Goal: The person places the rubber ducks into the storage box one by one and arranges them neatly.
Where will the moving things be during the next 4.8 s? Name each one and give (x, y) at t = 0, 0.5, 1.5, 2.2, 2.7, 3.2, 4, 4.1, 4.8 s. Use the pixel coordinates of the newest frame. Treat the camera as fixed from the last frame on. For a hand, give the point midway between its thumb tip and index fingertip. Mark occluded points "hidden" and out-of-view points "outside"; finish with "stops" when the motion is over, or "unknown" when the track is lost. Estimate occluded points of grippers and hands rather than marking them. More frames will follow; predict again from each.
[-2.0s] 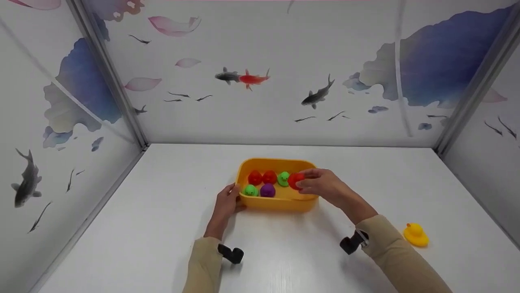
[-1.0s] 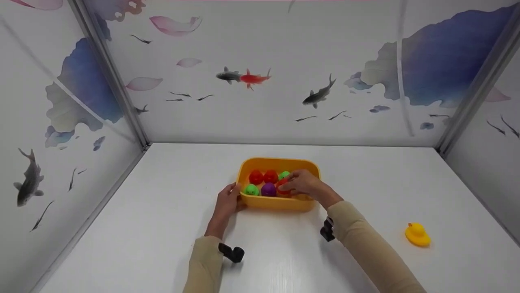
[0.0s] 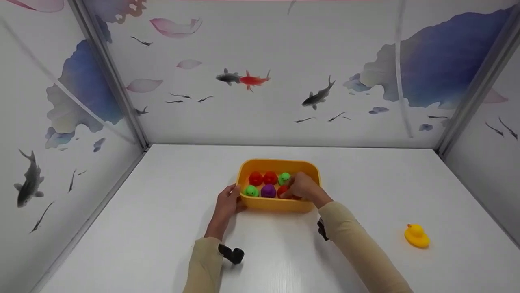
yellow rubber duck: (417, 236) (417, 236) (417, 236) (417, 236) (417, 236) (416, 236) (415, 234) (414, 232) (400, 216)
right hand: (287, 193) (293, 185) (363, 190) (403, 198) (412, 218) (414, 227) (413, 228) (411, 226) (399, 211)

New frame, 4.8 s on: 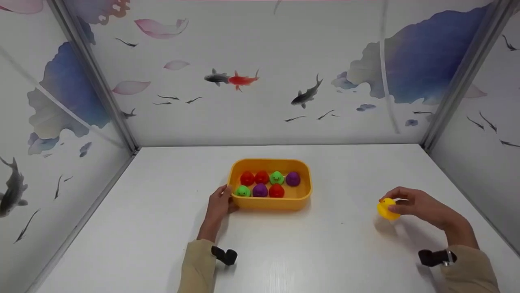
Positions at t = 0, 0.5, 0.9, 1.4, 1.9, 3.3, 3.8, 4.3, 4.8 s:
yellow rubber duck: (388, 209) (373, 201) (364, 201) (349, 200) (343, 199) (342, 194) (333, 189) (315, 181) (302, 179)
right hand: (388, 205) (371, 197) (363, 197) (350, 196) (343, 195) (340, 191) (332, 185) (316, 177) (303, 176)

